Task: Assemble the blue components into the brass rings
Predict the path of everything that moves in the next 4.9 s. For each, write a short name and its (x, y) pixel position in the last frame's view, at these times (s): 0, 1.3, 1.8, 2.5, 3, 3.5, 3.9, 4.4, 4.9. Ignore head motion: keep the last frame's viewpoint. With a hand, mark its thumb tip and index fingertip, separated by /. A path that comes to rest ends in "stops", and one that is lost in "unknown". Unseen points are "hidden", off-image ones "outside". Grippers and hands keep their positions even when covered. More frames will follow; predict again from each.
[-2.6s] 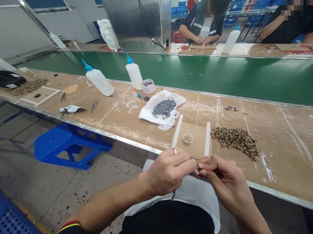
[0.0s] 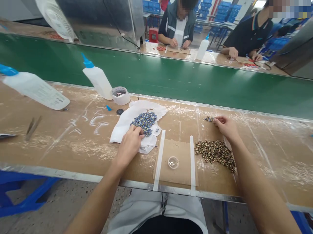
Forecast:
thin wooden toothpick: (175, 163) (175, 163) (175, 163) (176, 163) (180, 163) (183, 175) (182, 175) (181, 175) (183, 166)
small blue component: hidden (139, 136) (157, 168) (177, 182) (176, 180) (176, 178) stops
left hand: (143, 135)/(144, 135) (138, 140)/(142, 135) (156, 168)/(157, 168) (176, 183)/(179, 184) (175, 181)/(176, 181) stops

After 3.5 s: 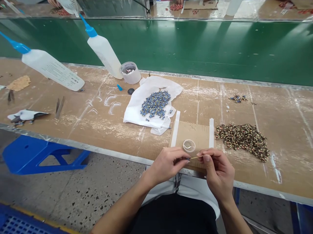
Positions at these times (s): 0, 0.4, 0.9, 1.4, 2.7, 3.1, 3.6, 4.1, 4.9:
thin wooden toothpick: (197, 157) (196, 157) (195, 158) (197, 149) (191, 146) stops
small blue component: (189, 159) (189, 159) (189, 159) (189, 159) (185, 160) (185, 160) (190, 162) (195, 165) (196, 173)
small brass ring: hidden hidden hidden hidden (219, 148) (217, 148) (218, 148) (201, 165) (199, 173)
left hand: (188, 161)/(192, 162) (188, 161)/(191, 162) (189, 161)/(191, 162) (188, 161)/(190, 161) (184, 160)/(185, 162) (184, 160)/(185, 162) (188, 164)/(192, 165) (193, 166)/(196, 169) (190, 169)/(191, 176)
right hand: (205, 157)/(203, 156) (203, 157)/(202, 156) (201, 159)/(200, 157) (206, 151)/(204, 149) (226, 150)/(223, 147) (220, 150)/(220, 150) (220, 151)/(222, 153) (203, 167)/(202, 163) (201, 175)/(203, 182)

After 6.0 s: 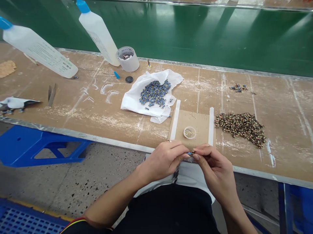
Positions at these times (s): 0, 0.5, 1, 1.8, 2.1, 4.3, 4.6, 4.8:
small blue component: hidden hidden hidden hidden hidden (152, 127) (156, 125) (160, 130)
left hand: (188, 155)/(189, 157) (190, 152)/(186, 155) (185, 148)/(182, 157) (190, 150)/(187, 156) (184, 141)/(184, 147) (152, 128)/(152, 130) (156, 128)/(157, 124) (158, 130)/(161, 131)
right hand: (195, 156)/(196, 157) (196, 153)/(194, 153) (194, 152)/(194, 158) (197, 151)/(192, 147) (196, 152)/(191, 151) unknown

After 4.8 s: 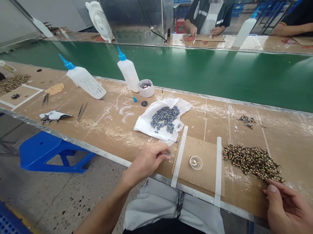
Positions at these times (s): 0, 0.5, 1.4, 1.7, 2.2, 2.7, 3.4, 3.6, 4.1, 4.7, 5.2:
thin wooden toothpick: (197, 163) (197, 163) (198, 163) (197, 160) (205, 165) (201, 176) (199, 176) (199, 176) (200, 175) (199, 162) (199, 162)
small blue component: (168, 154) (174, 160) (188, 174) (191, 177) (193, 176) (193, 176) (193, 176) (193, 175) (192, 175) stops
left hand: (166, 154)/(170, 156) (172, 160)/(174, 164) (186, 176)/(189, 178) (189, 177)/(192, 181) (193, 177)/(194, 179) (193, 177)/(196, 178) (193, 178)/(195, 180) (194, 178)/(195, 179) (193, 177)/(195, 177) (189, 174)/(193, 174) (189, 173)/(192, 175)

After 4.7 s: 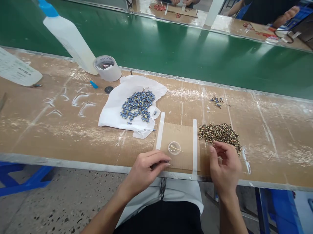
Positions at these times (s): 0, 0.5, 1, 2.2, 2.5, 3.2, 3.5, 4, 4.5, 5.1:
small blue component: (169, 162) (169, 163) (169, 163) (174, 174) (175, 178) (176, 171) (177, 168) (176, 168) (175, 169) (176, 172)
small brass ring: hidden (209, 142) (208, 144) (178, 172) (179, 176) (179, 169) (180, 166) (179, 166) (176, 167) (179, 173)
left hand: (167, 164)/(171, 163) (167, 164)/(170, 164) (167, 165)/(171, 165) (169, 171)/(172, 178) (170, 175)/(171, 185) (175, 173)/(175, 173) (172, 167)/(174, 172) (172, 166)/(169, 173) (167, 166)/(169, 174) (175, 175)/(173, 184)
right hand: (211, 150)/(212, 144) (211, 143)/(211, 144) (210, 146)/(209, 146) (179, 177)/(181, 182) (179, 180)/(186, 189) (181, 173)/(182, 177) (182, 170)/(182, 170) (179, 170)/(179, 175) (179, 169)/(179, 176) (182, 179)/(178, 166)

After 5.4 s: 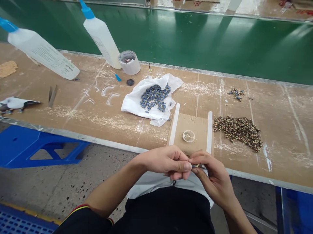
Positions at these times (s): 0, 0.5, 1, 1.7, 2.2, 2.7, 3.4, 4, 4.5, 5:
small blue component: (193, 166) (227, 142) hidden hidden hidden hidden hidden hidden hidden hidden
small brass ring: (197, 166) (233, 142) hidden hidden hidden hidden hidden hidden hidden hidden
small blue component: hidden hidden hidden hidden (151, 105) (154, 126) (162, 129) (171, 130) (174, 140) (179, 145)
left hand: (198, 168)/(184, 181) (177, 148)/(176, 163) (154, 131)/(154, 139) (157, 110)/(159, 110) (153, 107)/(152, 109) (152, 118)/(155, 131) (159, 132)/(167, 131) (168, 132)/(172, 133) (173, 141)/(174, 143) (178, 146)/(180, 149)
right hand: (194, 168)/(190, 165) (224, 145)/(222, 141) (242, 93)/(242, 93) (235, 151)/(232, 148) (237, 149)/(236, 146) unknown

